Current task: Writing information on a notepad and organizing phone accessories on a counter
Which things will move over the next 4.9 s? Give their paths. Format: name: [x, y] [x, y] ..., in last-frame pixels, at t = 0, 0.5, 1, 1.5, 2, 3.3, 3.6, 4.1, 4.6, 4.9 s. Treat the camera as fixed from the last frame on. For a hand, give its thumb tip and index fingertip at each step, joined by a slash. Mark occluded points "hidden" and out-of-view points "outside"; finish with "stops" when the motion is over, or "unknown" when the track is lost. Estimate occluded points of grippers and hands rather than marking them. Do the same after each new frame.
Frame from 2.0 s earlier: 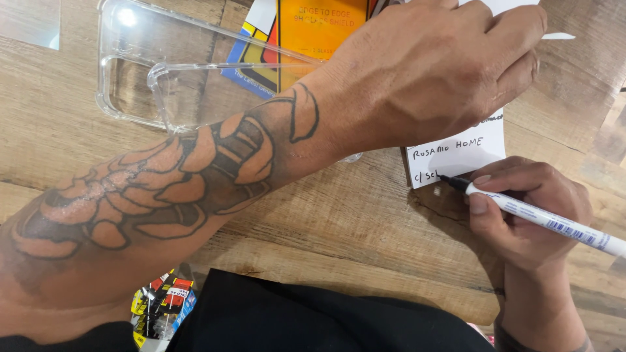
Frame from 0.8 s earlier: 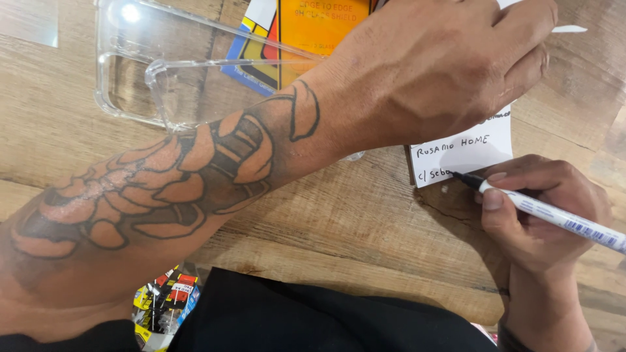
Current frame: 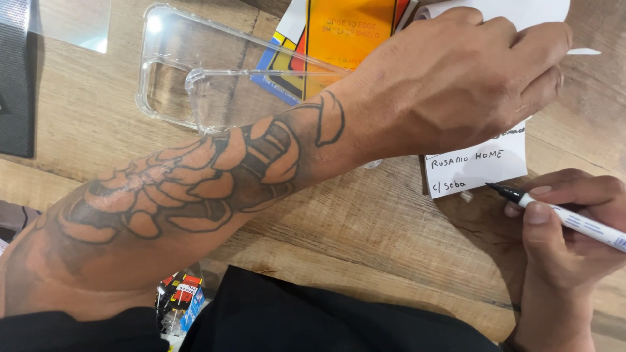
white marker pen: [571, 219] [576, 227] [571, 225] [573, 222] [577, 223] [579, 223] [582, 222] [592, 217] [587, 214] [600, 222]
left hand: [549, 80]/[537, 66] [537, 67]/[515, 76] [538, 70]/[517, 77] [541, 72]/[519, 76] [533, 73]/[517, 77] [535, 74]/[515, 79] [534, 77]/[516, 78] [534, 71]/[528, 65] [539, 75]/[528, 67] [533, 76]/[524, 71]
right hand: [532, 200]/[544, 196] [513, 197]/[527, 193] [504, 195]/[519, 193] [508, 191]/[522, 191] [513, 190]/[526, 189] [524, 189]/[536, 192] [525, 188]/[536, 190] [554, 193]/[561, 195] [548, 194]/[558, 194] [546, 192]/[554, 189]

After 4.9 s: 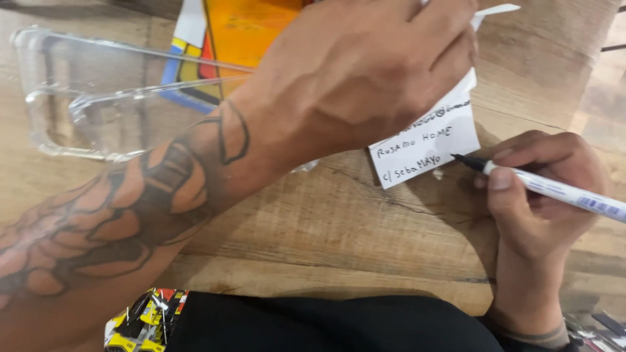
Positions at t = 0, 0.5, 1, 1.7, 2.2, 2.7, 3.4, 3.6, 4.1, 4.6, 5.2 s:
white marker pen: [552, 189] [541, 188] [547, 189] [564, 185] [570, 185] [587, 191] [569, 189] [591, 196] [608, 203] [600, 209] [573, 213]
black marker cap: hidden hidden hidden hidden hidden hidden hidden hidden hidden [483, 119] [515, 187]
white Samsung S20FE label sheet: [481, 19] [479, 18] [479, 17] [481, 13] [483, 26] [473, 80] [452, 23] [420, 65] stops
left hand: [452, 46]/[444, 41] [453, 39]/[438, 45] [454, 39]/[437, 48] [457, 30]/[438, 41] [457, 41]/[461, 31] [477, 44]/[496, 35] [476, 99]/[520, 90] [490, 161]/[538, 139] [502, 111]/[549, 102] [480, 137]/[485, 119] [501, 195]/[538, 183]
right hand: [495, 165]/[505, 159] [479, 162]/[493, 157] [490, 162]/[501, 163] [521, 161]/[531, 160] [532, 162]/[538, 159] [545, 164]/[546, 158] [537, 170]/[546, 160] [555, 179]/[566, 164] [577, 194]/[592, 168] [580, 217]/[592, 171] [528, 212]/[537, 177]

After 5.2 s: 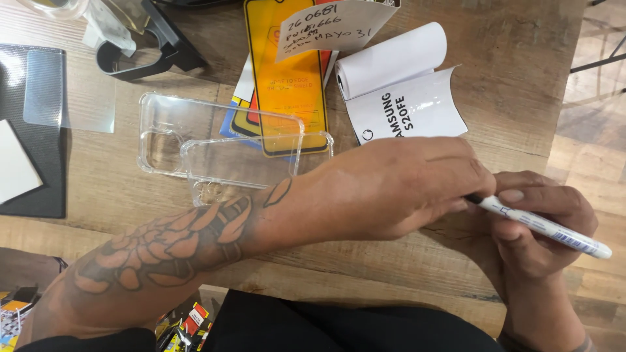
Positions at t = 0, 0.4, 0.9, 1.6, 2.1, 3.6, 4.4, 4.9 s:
white marker pen: [543, 226] [540, 222] [555, 216] [533, 227] [528, 209] [591, 193] [576, 190] [570, 192]
black marker cap: [473, 198] [465, 192] hidden hidden hidden [537, 144] [523, 154] [516, 155]
white Samsung S20FE label sheet: [405, 113] [405, 113] [405, 113] [405, 113] [405, 113] [436, 112] [423, 106] [423, 108]
left hand: [465, 204]/[488, 193] [468, 211]/[474, 193] [450, 137]/[464, 121] [470, 213]/[464, 204] [468, 202]/[479, 196] [399, 201]/[434, 127] [372, 141]/[381, 130] [381, 148]/[381, 138]
right hand: [505, 226]/[513, 198] [513, 225]/[515, 197] [548, 230]/[548, 199] [505, 232]/[509, 199] [550, 228]/[548, 203] [619, 219]/[591, 168] [611, 221]/[578, 176] [589, 211]/[571, 173]

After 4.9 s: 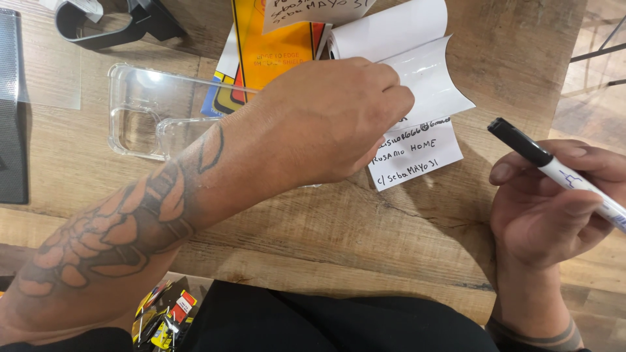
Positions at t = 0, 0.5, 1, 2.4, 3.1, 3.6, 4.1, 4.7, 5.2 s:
white marker pen: [571, 180] [568, 179] [541, 227] [528, 236] [483, 209] [470, 205] [466, 205] [472, 205] [476, 204]
black marker cap: [517, 141] [513, 143] [455, 197] [420, 113] hidden hidden hidden hidden hidden
white Samsung S20FE label sheet: [423, 88] [423, 97] [403, 94] [416, 82] [415, 92] stops
left hand: [377, 132]/[378, 121] [384, 183]/[388, 127] [448, 220]/[444, 173] [410, 132]/[421, 120] [405, 129]/[412, 122] stops
right hand: [592, 199]/[572, 161] [550, 185]/[567, 157] [483, 221]/[492, 198] [468, 219]/[471, 202] [424, 194]/[439, 184] [411, 190]/[424, 180] [407, 185]/[420, 178] [410, 186]/[425, 178] [411, 185]/[427, 177]

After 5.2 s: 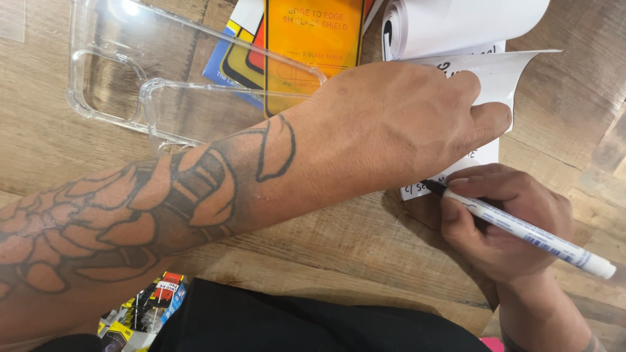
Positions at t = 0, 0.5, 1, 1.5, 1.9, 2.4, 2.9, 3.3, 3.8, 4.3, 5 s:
white marker pen: [519, 228] [525, 227] [527, 229] [525, 227] [530, 229] [529, 227] [535, 227] [533, 228] [539, 225] [623, 229] [589, 252]
white Samsung S20FE label sheet: [481, 85] [483, 84] [479, 84] [479, 84] [479, 84] [479, 83] [479, 82] [478, 83] [480, 82] [535, 109] [535, 109]
left hand: [453, 130]/[467, 122] [455, 133]/[470, 121] [456, 129]/[468, 121] [452, 133]/[467, 122] [454, 130]/[466, 122] [453, 130]/[469, 120] [455, 129]/[464, 122] [453, 131]/[464, 122] [455, 129]/[465, 121] [562, 145]/[530, 138] [568, 233]/[527, 213]
right hand: [445, 193]/[463, 186] [449, 194]/[469, 186] [452, 193]/[471, 185] [449, 191]/[469, 181] [456, 191]/[476, 183] [452, 189]/[474, 184] [457, 186]/[477, 180] [456, 187]/[476, 181] [466, 186]/[485, 179] [605, 220]/[604, 197] [546, 238]/[556, 216]

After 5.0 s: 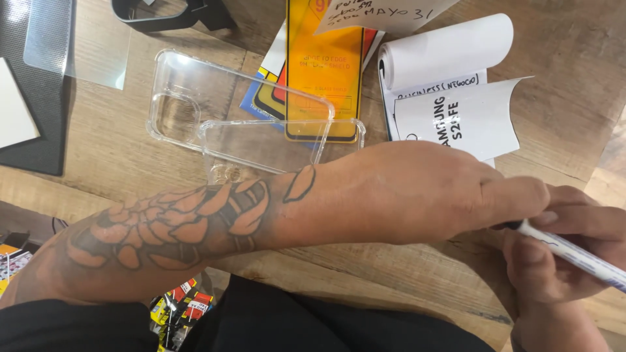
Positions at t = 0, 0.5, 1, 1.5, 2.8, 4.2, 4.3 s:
white marker pen: [572, 253] [559, 243] [558, 238] [556, 249] [569, 211] [525, 326] [525, 327]
white Samsung S20FE label sheet: [456, 121] [456, 121] [456, 121] [456, 121] [456, 121] [435, 170] [435, 173]
left hand: [515, 221]/[502, 214] [501, 222]/[499, 221] [499, 235]/[503, 216] [500, 230]/[520, 222] [494, 164]/[511, 179] [498, 288]/[480, 286] [497, 293]/[481, 289]
right hand: [531, 240]/[543, 222] [608, 277]/[564, 227] [602, 247]/[581, 240] [593, 263]/[568, 240] outside/[601, 170] [464, 201]/[441, 194] [464, 201]/[440, 193]

